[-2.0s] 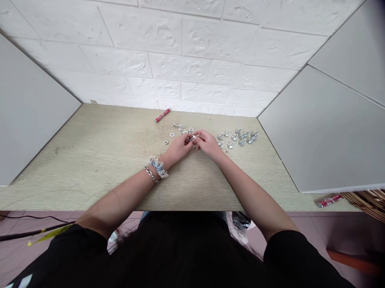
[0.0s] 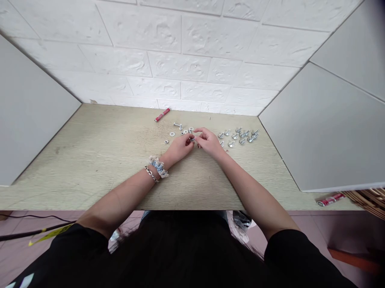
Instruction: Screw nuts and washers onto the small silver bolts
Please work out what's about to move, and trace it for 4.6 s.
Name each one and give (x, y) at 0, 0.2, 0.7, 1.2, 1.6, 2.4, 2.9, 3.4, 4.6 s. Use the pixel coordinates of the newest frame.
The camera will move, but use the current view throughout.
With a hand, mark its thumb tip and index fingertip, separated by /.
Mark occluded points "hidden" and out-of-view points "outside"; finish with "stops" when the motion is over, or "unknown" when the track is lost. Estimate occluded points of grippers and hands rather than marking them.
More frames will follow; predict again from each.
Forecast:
right hand: (195, 138)/(192, 134) (195, 139)/(191, 135) (196, 140)/(189, 136) (193, 137)/(191, 139) (192, 135)/(198, 143) (195, 140)/(193, 136) (193, 138)/(191, 139) (194, 134)/(200, 143) (194, 138)/(189, 135)

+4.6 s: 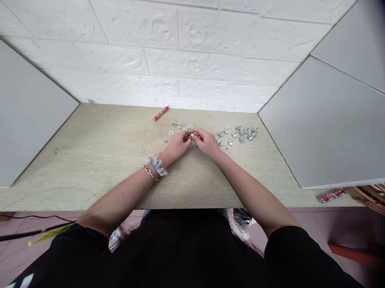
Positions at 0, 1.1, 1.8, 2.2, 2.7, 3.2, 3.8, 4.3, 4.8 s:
right hand: (193, 136)/(188, 134) (194, 136)/(192, 136) (196, 130)/(196, 139) (194, 138)/(192, 135) stops

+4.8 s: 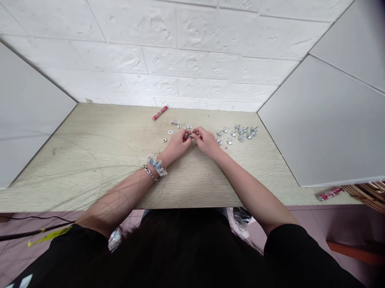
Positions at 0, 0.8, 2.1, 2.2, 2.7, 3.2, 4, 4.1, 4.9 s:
right hand: (193, 136)/(191, 135) (191, 135)/(193, 135) (193, 137)/(188, 133) (193, 136)/(189, 132) (192, 133)/(195, 142) (191, 136)/(188, 136) (192, 135)/(192, 135) (193, 133)/(193, 136) (194, 131)/(195, 141)

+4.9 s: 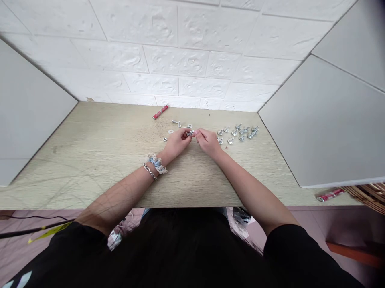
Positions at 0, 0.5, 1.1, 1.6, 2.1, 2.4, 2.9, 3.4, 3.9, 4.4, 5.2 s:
right hand: (195, 130)/(195, 140) (193, 132)/(193, 140) (192, 134)/(190, 135) (191, 136)/(189, 136) (192, 136)/(190, 136) (196, 137)/(190, 133) (193, 139)/(189, 135) (192, 136)/(192, 137) (192, 132)/(196, 143) (193, 137)/(192, 133) (193, 137)/(191, 134)

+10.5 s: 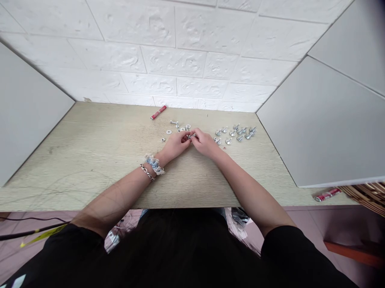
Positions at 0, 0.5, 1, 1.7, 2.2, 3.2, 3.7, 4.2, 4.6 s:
left hand: (189, 141)/(194, 135) (190, 142)/(195, 137) (188, 139)/(192, 133) (190, 132)/(191, 137) (191, 134)/(193, 135) (190, 134)/(189, 136) stops

